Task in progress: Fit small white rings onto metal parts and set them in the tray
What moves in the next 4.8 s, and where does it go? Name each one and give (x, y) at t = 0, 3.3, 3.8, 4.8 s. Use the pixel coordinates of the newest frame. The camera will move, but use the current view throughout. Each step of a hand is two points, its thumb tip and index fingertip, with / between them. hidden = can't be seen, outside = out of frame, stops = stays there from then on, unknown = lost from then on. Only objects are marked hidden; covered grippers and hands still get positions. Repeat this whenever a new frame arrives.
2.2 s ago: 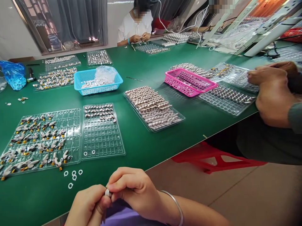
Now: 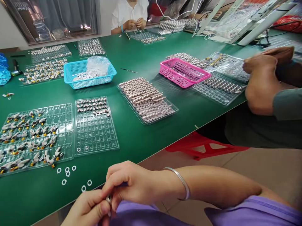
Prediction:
small white and metal part: (109, 200) (106, 199) (108, 195) (100, 179)
right hand: (111, 199)/(103, 202) (107, 202)/(107, 199) (108, 198)/(110, 196) (103, 189)/(97, 179)

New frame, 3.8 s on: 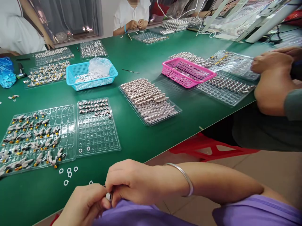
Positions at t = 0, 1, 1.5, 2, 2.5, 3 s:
small white and metal part: (109, 196) (102, 181) (102, 178) (103, 182) (102, 184) (103, 186)
left hand: (109, 196)/(107, 215) (103, 185)/(105, 187) (100, 184)/(105, 175) (103, 187)/(105, 181) (101, 188)/(101, 180) (102, 190)/(103, 183)
right hand: (109, 199)/(111, 197) (105, 191)/(98, 180) (105, 179)/(101, 176) (109, 181)/(100, 179) (110, 183)/(103, 185) (109, 186)/(103, 186)

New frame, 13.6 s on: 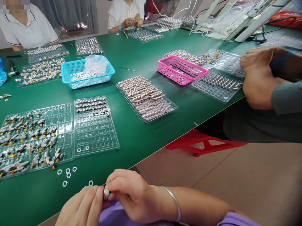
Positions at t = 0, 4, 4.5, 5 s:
small white and metal part: (106, 194) (110, 198) (110, 196) (104, 188)
right hand: (113, 193)/(109, 199) (123, 194)/(117, 201) (118, 201)/(120, 203) (114, 190)/(114, 192)

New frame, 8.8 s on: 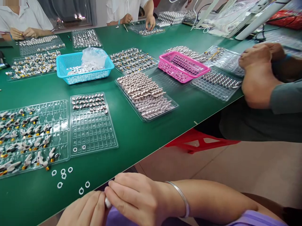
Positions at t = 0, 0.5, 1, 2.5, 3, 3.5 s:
small white and metal part: (108, 202) (108, 202) (106, 199) (106, 198) (108, 208) (106, 193)
right hand: (115, 207)/(107, 194) (116, 201)/(108, 197) (117, 196)/(114, 202) (119, 199)/(117, 206) (115, 214)/(119, 218) (118, 194)/(117, 205)

